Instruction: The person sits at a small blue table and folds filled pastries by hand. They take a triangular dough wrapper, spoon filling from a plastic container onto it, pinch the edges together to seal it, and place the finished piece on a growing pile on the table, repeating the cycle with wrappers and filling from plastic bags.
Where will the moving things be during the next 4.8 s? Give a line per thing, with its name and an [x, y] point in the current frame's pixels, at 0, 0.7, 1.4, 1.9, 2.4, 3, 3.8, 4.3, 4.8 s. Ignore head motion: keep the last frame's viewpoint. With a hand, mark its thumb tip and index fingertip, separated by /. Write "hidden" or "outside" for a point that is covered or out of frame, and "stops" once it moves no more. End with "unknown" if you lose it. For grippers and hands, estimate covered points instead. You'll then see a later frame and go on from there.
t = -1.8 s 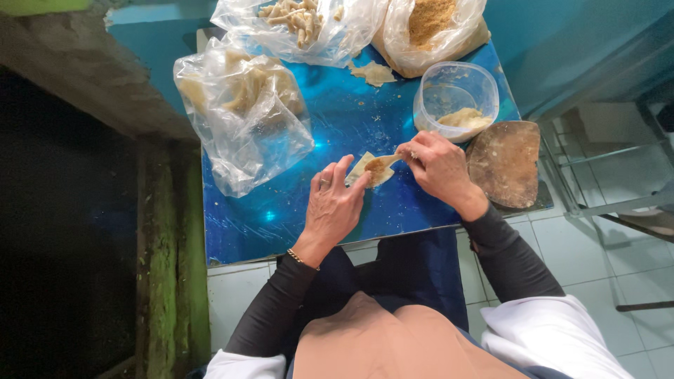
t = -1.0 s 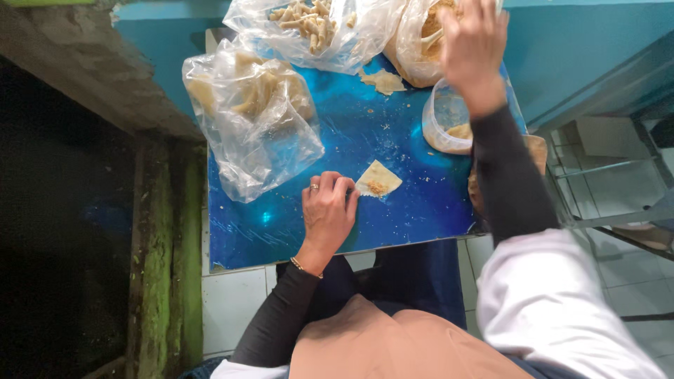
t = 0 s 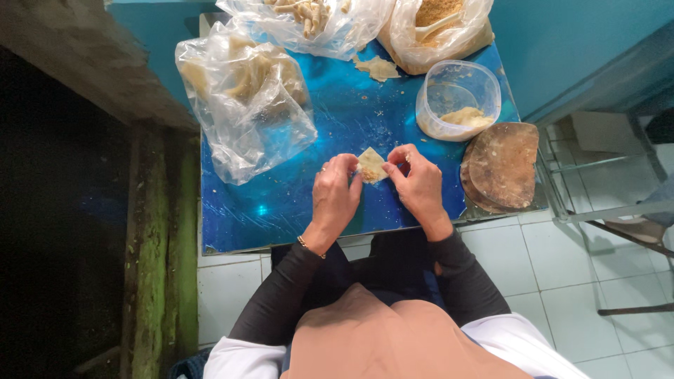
dough wrapper with filling: [371, 166] [371, 166] [370, 164] [370, 163] [372, 161] [371, 160] [376, 160] [372, 155] [372, 149]
left hand: [359, 175]/[354, 162] [365, 179]/[363, 177] [362, 178]/[361, 176] [362, 174]/[362, 171] [366, 177]/[363, 173] [365, 170]/[363, 170] [363, 162]/[367, 158] [360, 156]/[366, 153] [365, 143]/[363, 146]
right hand: [384, 165]/[392, 156] [381, 169]/[387, 156] [371, 187]/[372, 169] [373, 181]/[371, 171] [376, 168]/[374, 161] [375, 163]/[377, 159] [375, 166]/[378, 157] [385, 163]/[375, 149] [374, 155]/[374, 142]

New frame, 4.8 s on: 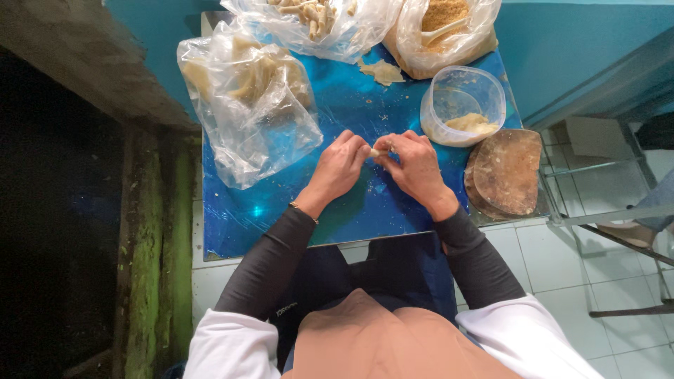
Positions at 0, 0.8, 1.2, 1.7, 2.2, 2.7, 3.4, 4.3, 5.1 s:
small rolled pastry: hidden hidden hidden hidden hidden hidden outside [328, 68] [388, 129]
left hand: [368, 147]/[365, 150] [372, 153]/[372, 141] [368, 143]/[365, 124] [277, 179]/[272, 171] [295, 183]/[292, 171] [321, 135]/[321, 122] [294, 89]/[294, 78] [334, 74]/[329, 48] [379, 130]/[386, 124]
right hand: [377, 159]/[377, 146] [375, 154]/[376, 140] outside [357, 74]/[352, 65] [301, 11]/[300, 6] [306, 13]/[302, 8] outside [349, 76]/[340, 61] [464, 148]/[466, 130]

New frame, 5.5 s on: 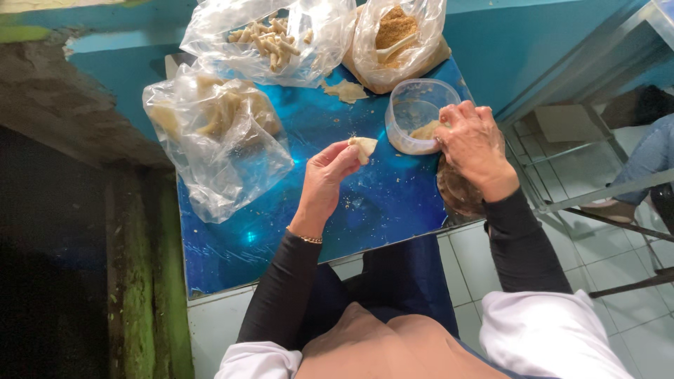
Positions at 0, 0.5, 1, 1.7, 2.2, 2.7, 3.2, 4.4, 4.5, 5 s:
small rolled pastry: [362, 148] [359, 149] [358, 147] [358, 147] [352, 150] [356, 151] [281, 155] hidden hidden hidden
clear plastic bag of dough wrappers: [218, 139] [218, 139] [218, 139] [218, 139] [218, 139] [218, 139] [218, 139] [230, 136] [248, 144] [280, 135]
left hand: [351, 149]/[360, 142] [352, 150]/[356, 143] [351, 147]/[358, 143] [349, 147]/[352, 140] [354, 152]/[348, 146] [364, 158]/[352, 142] [280, 175]/[259, 139] [289, 212]/[279, 188] [256, 196]/[234, 176] [206, 175]/[195, 171]
right hand: [438, 142]/[441, 138] [392, 170]/[367, 144] [396, 162]/[372, 139] [388, 165]/[393, 146] [356, 164]/[368, 155] [364, 160]/[367, 137] [297, 155]/[287, 148] [301, 162]/[276, 149] [328, 139]/[301, 134] [374, 138]/[365, 126]

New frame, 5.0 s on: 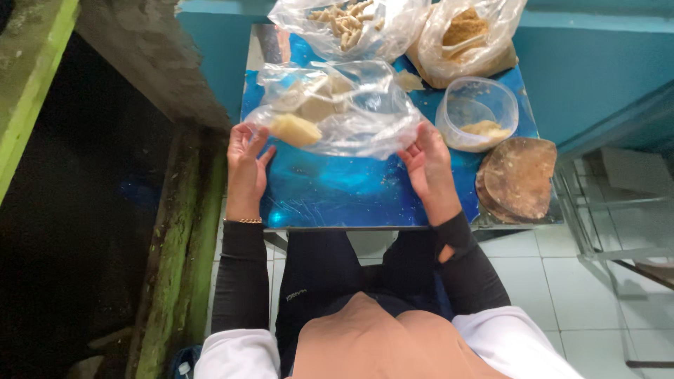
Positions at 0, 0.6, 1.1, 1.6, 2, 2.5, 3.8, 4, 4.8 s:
clear plastic bag of dough wrappers: [335, 109] [352, 143] [349, 149] [351, 143] [364, 142] [371, 135] [369, 130] [367, 131] [353, 143]
stack of dough wrappers: [296, 130] [296, 130] [296, 130] [310, 172] [362, 149] [349, 117] [335, 110] [338, 112] [519, 187]
left hand: [263, 131]/[254, 128] [294, 182]/[290, 186] [327, 206]/[329, 191] [315, 196]/[314, 189] [368, 230]/[377, 215] [397, 227]/[407, 213] [401, 211]/[408, 197] [401, 214]/[407, 204] [287, 154]/[288, 146]
right hand: [422, 130]/[415, 119] [462, 153]/[451, 137] [378, 221]/[365, 204] [309, 185]/[317, 168] [353, 161]/[355, 145] [350, 134]/[347, 113] [348, 127]/[330, 113] [359, 139]/[343, 126] [521, 185]/[560, 172]

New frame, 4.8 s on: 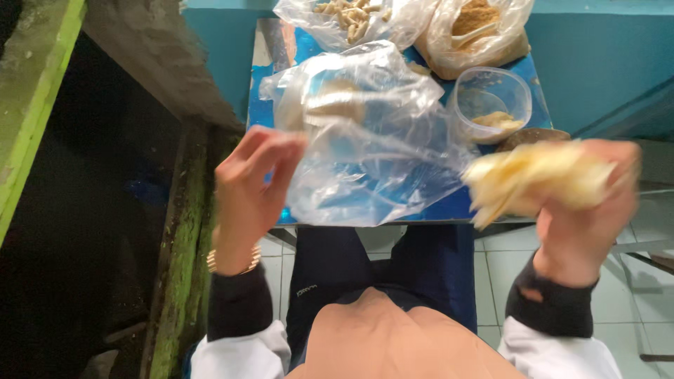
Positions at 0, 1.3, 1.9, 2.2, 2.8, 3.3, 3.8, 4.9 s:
clear plastic bag of dough wrappers: [363, 137] [335, 170] [342, 150] [343, 150] [356, 163] [336, 177] [347, 186] [342, 161]
stack of dough wrappers: [535, 179] [414, 92] [405, 103] stops
stack of dough wrappers: hidden hidden hidden hidden hidden [456, 116] [410, 91] [418, 96]
left hand: [297, 149]/[298, 141] [249, 196]/[241, 190] [308, 157]/[305, 145] [296, 158]/[293, 148] [310, 195]/[308, 188] [302, 258]/[306, 244] [283, 183]/[278, 167] [369, 199]/[380, 182]
right hand: [537, 177]/[577, 163] [416, 85]/[434, 66] [348, 146]/[344, 134] [371, 103]/[356, 105] [358, 179]/[345, 167] [469, 109]/[472, 100] [419, 76]/[419, 61] [382, 281]/[360, 266]

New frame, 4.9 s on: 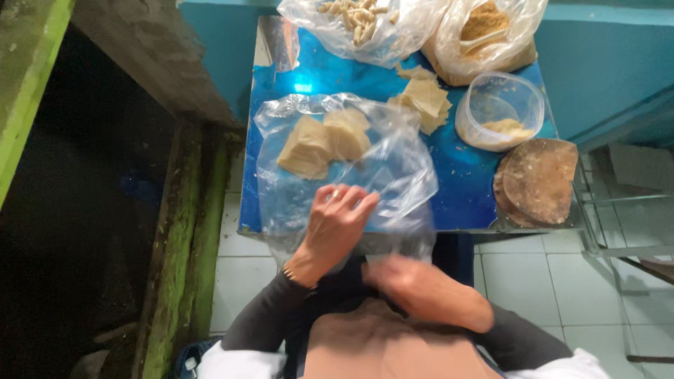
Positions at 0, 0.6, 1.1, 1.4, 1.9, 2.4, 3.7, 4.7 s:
clear plastic bag of dough wrappers: [345, 168] [369, 179] [367, 180] [359, 180] [320, 192] [330, 197] [313, 266] [288, 99]
stack of dough wrappers: [415, 114] [415, 114] [415, 114] [415, 114] [415, 114] [415, 114] [415, 114] [400, 115]
stack of dough wrappers: [425, 99] [425, 99] [425, 99] [425, 99] [425, 99] [425, 99] [425, 99] [410, 104]
stack of dough wrappers: hidden hidden hidden hidden [433, 88] [423, 99] [423, 99] [412, 94]
left hand: [372, 208]/[384, 190] [459, 212]/[465, 194] [452, 212]/[458, 196] [410, 220]/[427, 199] [305, 249]/[322, 241] [308, 212]/[249, 176] [297, 299]/[308, 259] [345, 130]/[357, 105]
right hand: [384, 291]/[362, 276] [368, 167]/[372, 143] [365, 161]/[359, 143] [403, 271]/[393, 253] [444, 93]/[448, 71] [386, 182]/[397, 138] [297, 246]/[298, 214] [396, 84]/[403, 66]

